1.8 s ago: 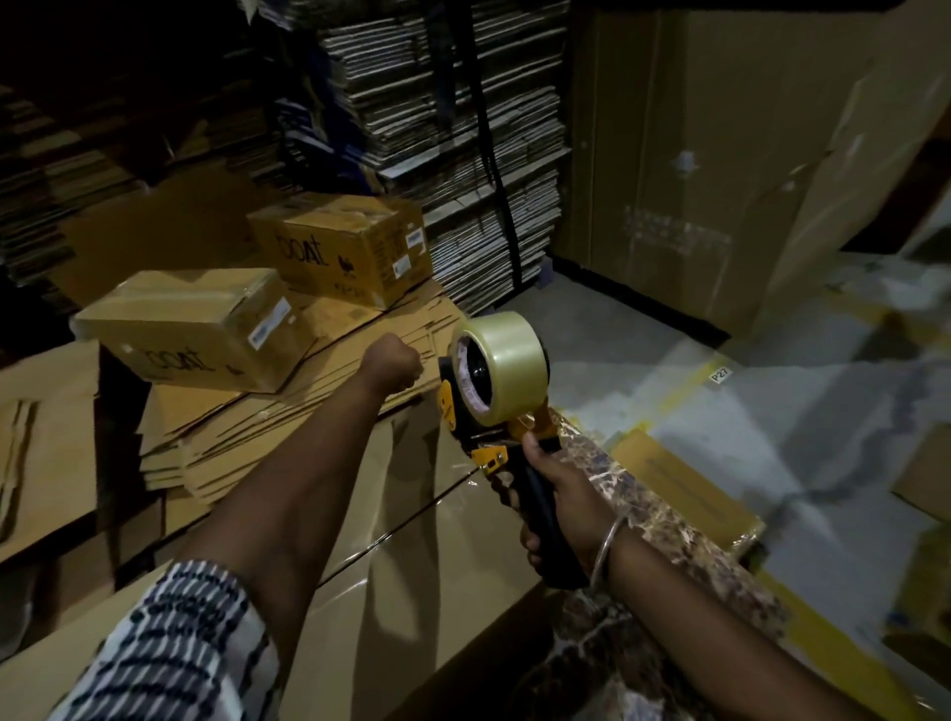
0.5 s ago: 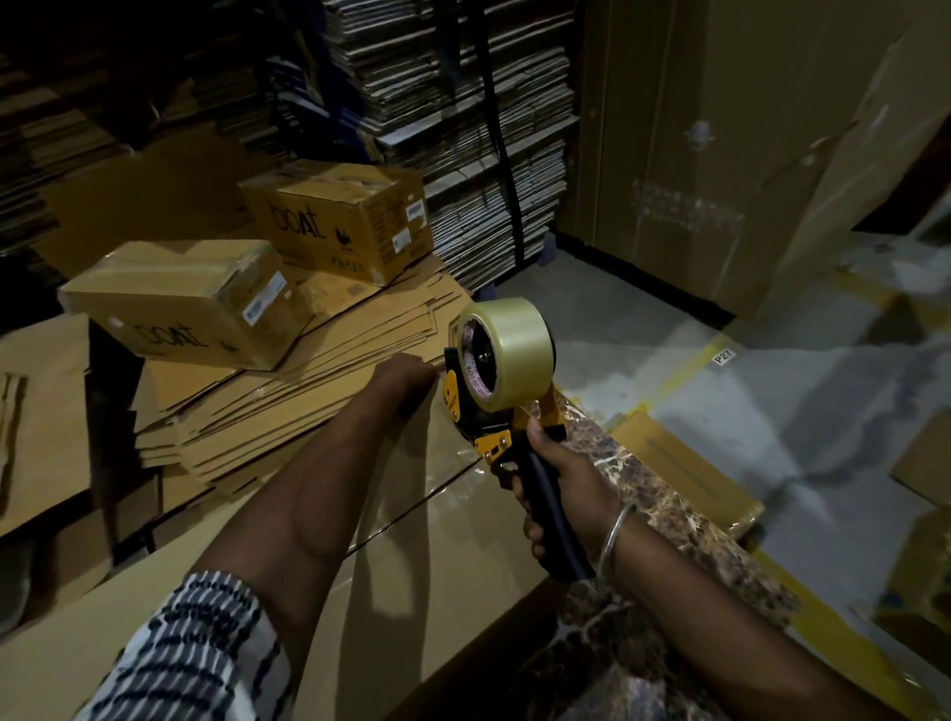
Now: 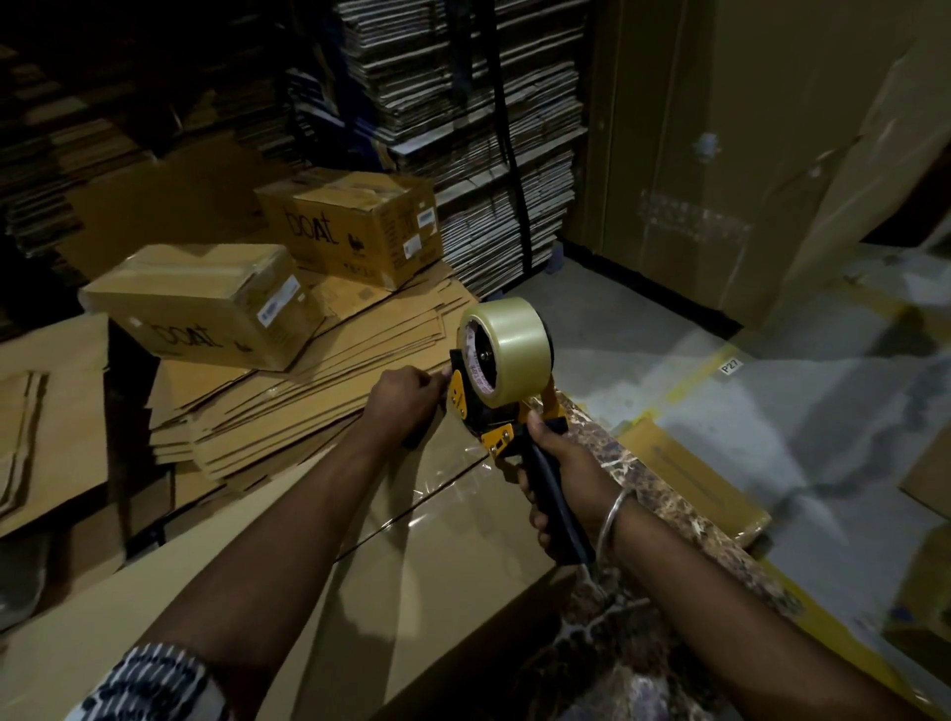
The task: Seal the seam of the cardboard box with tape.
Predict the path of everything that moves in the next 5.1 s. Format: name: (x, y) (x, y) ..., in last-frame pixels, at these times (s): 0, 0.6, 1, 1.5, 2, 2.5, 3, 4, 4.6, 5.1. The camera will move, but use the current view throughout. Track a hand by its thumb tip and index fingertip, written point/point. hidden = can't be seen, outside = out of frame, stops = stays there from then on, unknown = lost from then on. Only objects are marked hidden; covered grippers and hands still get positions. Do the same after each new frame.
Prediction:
yellow and black tape dispenser: (508, 398) (559, 473) (561, 471) (502, 432) (570, 484) (552, 477) (531, 471) (572, 523) (597, 561) (613, 588)
long plain cardboard box: (319, 587) (318, 609) (319, 632) (298, 609) (302, 612) (272, 650) (252, 639) (218, 676) (208, 699) (225, 679)
left hand: (446, 365)/(436, 405) (448, 369)/(433, 394) (487, 414)/(474, 404) (434, 402)/(442, 375) (439, 398)/(439, 390) (469, 435)/(474, 429) (444, 420)/(447, 407) (476, 437)/(476, 432) (490, 459)/(490, 454) (505, 472)/(512, 470)
right hand: (527, 411)/(528, 491) (591, 482)/(595, 574) (589, 478)/(593, 573) (532, 430)/(541, 502) (601, 486)/(609, 578) (585, 477)/(594, 574) (564, 471)/(583, 561) (602, 535)/(623, 617) (633, 605)/(624, 648) (646, 626)/(636, 670)

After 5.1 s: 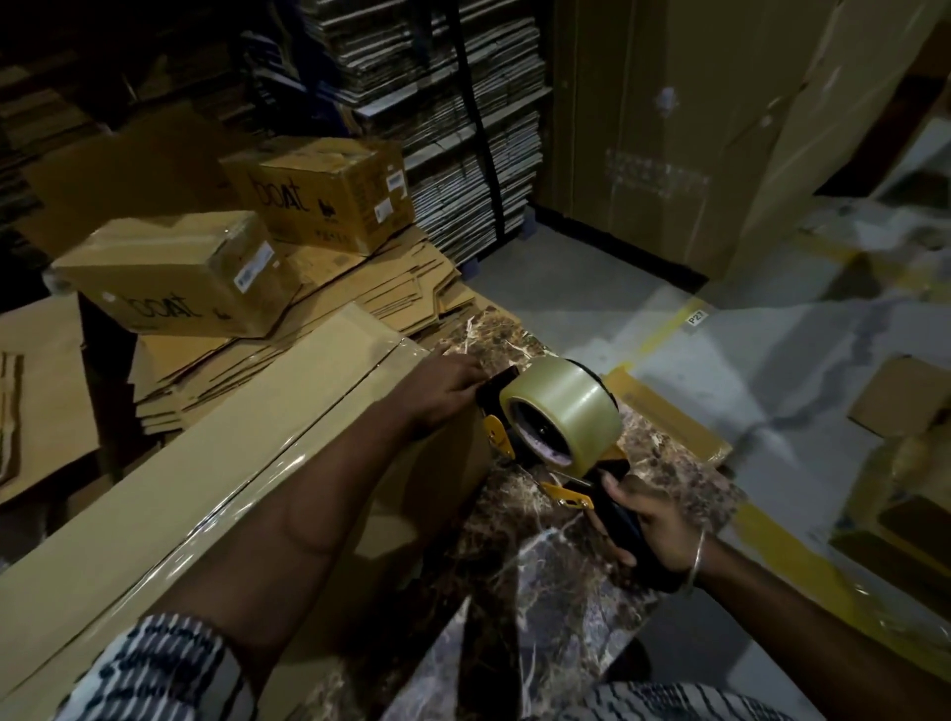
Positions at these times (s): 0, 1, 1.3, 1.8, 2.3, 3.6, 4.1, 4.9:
yellow and black tape dispenser: (568, 452) (559, 435) (589, 434) (565, 426) (566, 441) stops
long plain cardboard box: (245, 513) (249, 503) (249, 500) (245, 506) (247, 521) (233, 558) (261, 534) (261, 534)
left hand: (477, 385)/(485, 390) (482, 385)/(485, 384) (490, 382)/(484, 386) (481, 381)/(477, 384) (495, 404)/(483, 393) (459, 399)/(444, 362) (421, 409)/(408, 366) (409, 382)/(409, 376)
right hand: (597, 482)/(594, 529) (576, 462)/(565, 510) (600, 446)/(602, 494) (574, 456)/(591, 476) (582, 485)/(603, 465) (470, 392)/(452, 397) (458, 423)/(443, 431) (438, 399)/(444, 396)

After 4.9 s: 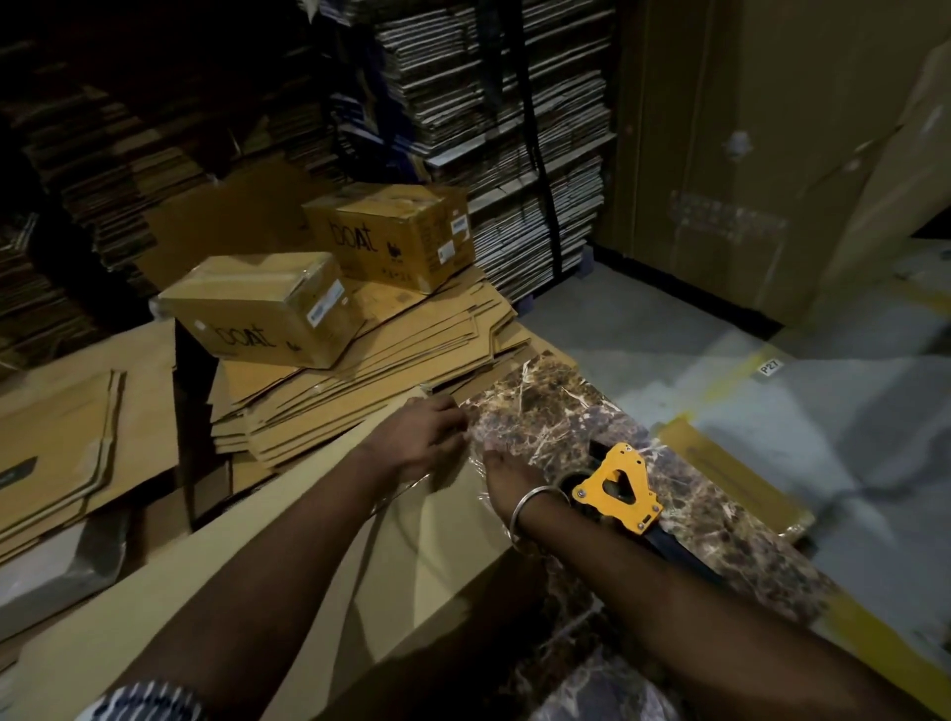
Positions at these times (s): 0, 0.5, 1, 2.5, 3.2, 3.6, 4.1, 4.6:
left hand: (468, 434)/(467, 427) (450, 403)/(419, 393) (454, 397)/(420, 404) (427, 398)/(437, 398) (442, 373)/(443, 404) (427, 368)/(406, 399) (430, 394)/(437, 388) (400, 576)/(377, 503)
right hand: (495, 452)/(501, 448) (499, 466)/(500, 458) (489, 452)/(488, 459) (467, 456)/(472, 452) (497, 468)/(482, 459) (509, 433)/(486, 442) (438, 481)/(435, 438) (427, 505)/(427, 442)

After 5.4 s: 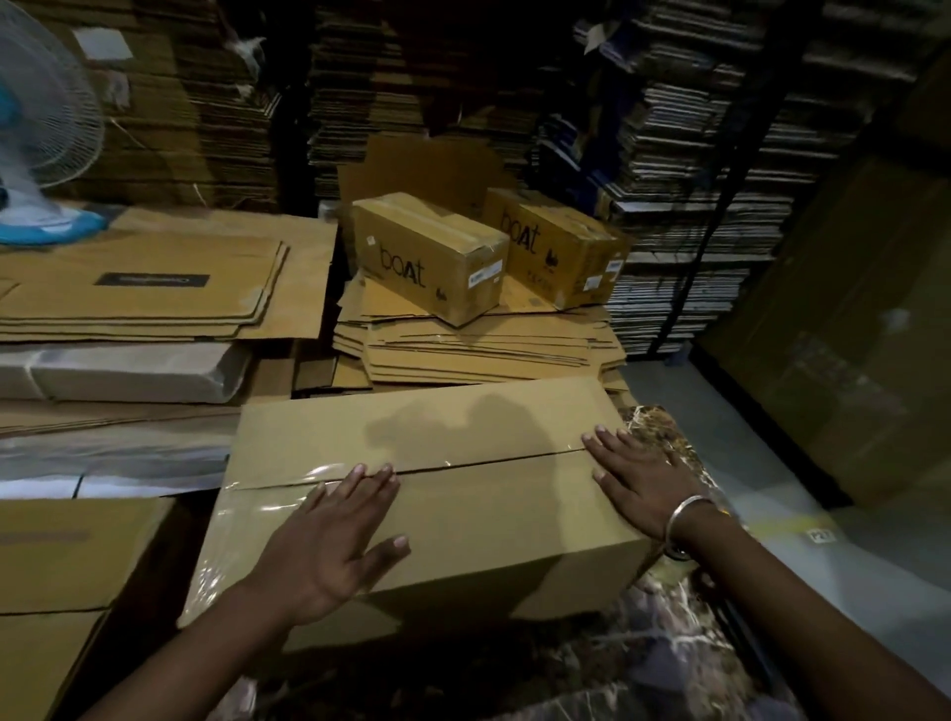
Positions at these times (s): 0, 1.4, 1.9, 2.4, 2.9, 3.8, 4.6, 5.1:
left hand: (398, 542)/(402, 469) (409, 534)/(411, 475) (380, 524)/(378, 482) (354, 524)/(351, 463) (302, 515)/(280, 463) (184, 575)/(220, 536) (254, 453)/(243, 430) (255, 432)/(263, 417)
right hand: (595, 467)/(579, 435) (434, 524)/(431, 481) (431, 530)/(420, 501) (389, 517)/(422, 454) (388, 518)/(418, 453) (208, 641)/(224, 513) (225, 532)/(272, 458) (233, 521)/(274, 460)

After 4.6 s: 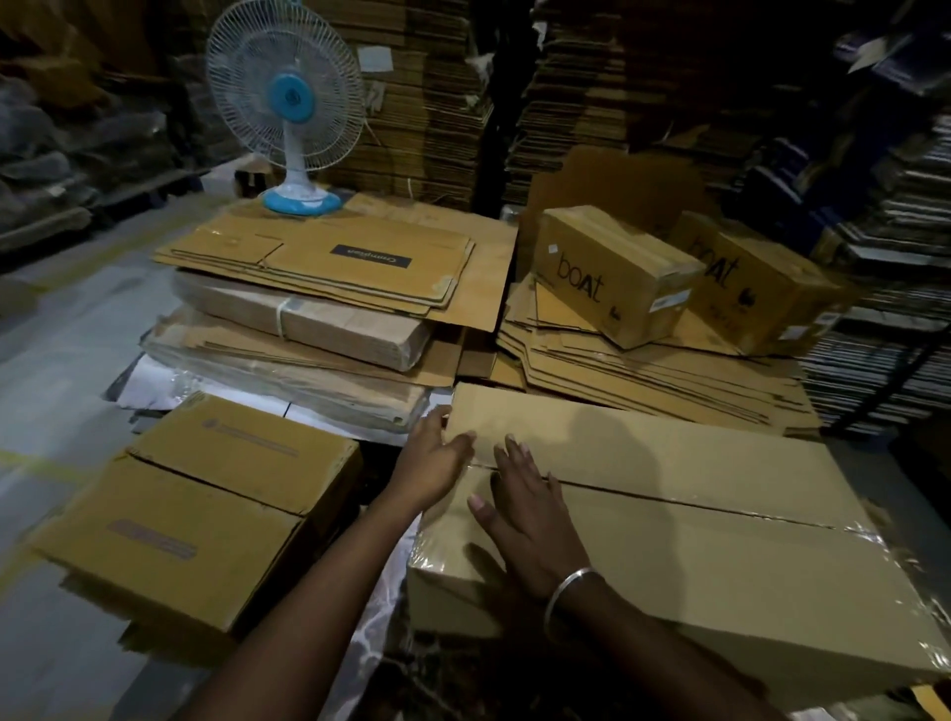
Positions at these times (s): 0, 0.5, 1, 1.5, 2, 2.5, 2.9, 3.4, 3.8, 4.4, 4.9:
long plain cardboard box: (661, 528) (661, 528) (661, 528) (661, 528) (662, 534) (657, 524) (622, 517) (633, 523) (688, 573) (749, 587) outside
left hand: (470, 430)/(459, 406) (473, 411)/(476, 398) (472, 416)/(474, 400) (462, 395)/(460, 411) (550, 416)/(540, 382) (622, 440)/(588, 409) (586, 433)/(529, 417) (556, 455)/(508, 456) (595, 513)/(541, 529) (671, 510)/(634, 494) outside
right hand: (471, 497)/(492, 439) (471, 488)/(492, 441) (475, 490)/(496, 442) (484, 485)/(506, 444) (622, 498)/(668, 461) (770, 525)/(853, 525) (713, 493)/(757, 483) (684, 504)/(721, 472) (730, 501)/(791, 485) (797, 571)/(820, 598) outside

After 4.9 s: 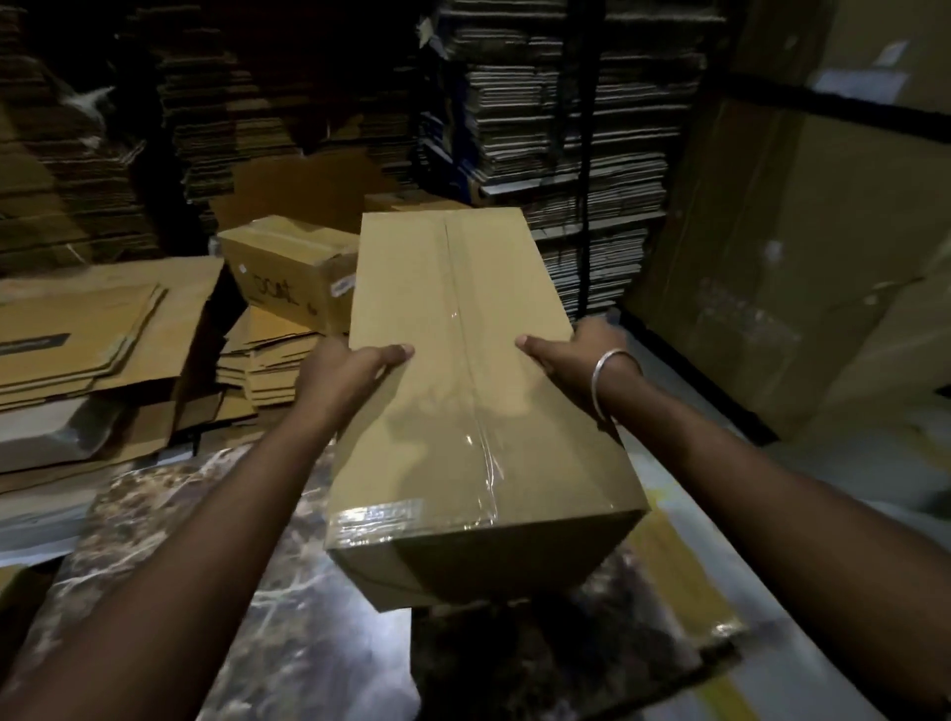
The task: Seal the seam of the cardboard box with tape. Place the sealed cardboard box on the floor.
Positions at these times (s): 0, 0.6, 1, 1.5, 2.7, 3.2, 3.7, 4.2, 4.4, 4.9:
long plain cardboard box: (468, 387) (726, 334) (712, 386) (655, 497) (655, 495) (722, 476) (722, 476) hidden hidden hidden
left hand: (408, 345)/(383, 352) (680, 311)/(625, 320) (682, 382)/(643, 384) (646, 515)/(615, 508) (647, 513)/(622, 506) (599, 417)/(583, 406) (291, 644)/(274, 633) outside outside unknown
right hand: (521, 335)/(554, 349) (752, 310)/(776, 334) (737, 376)/(756, 391) (680, 493)/(691, 494) (677, 504)/(681, 501) (614, 421)/(612, 425) (345, 613)/(354, 625) outside outside outside

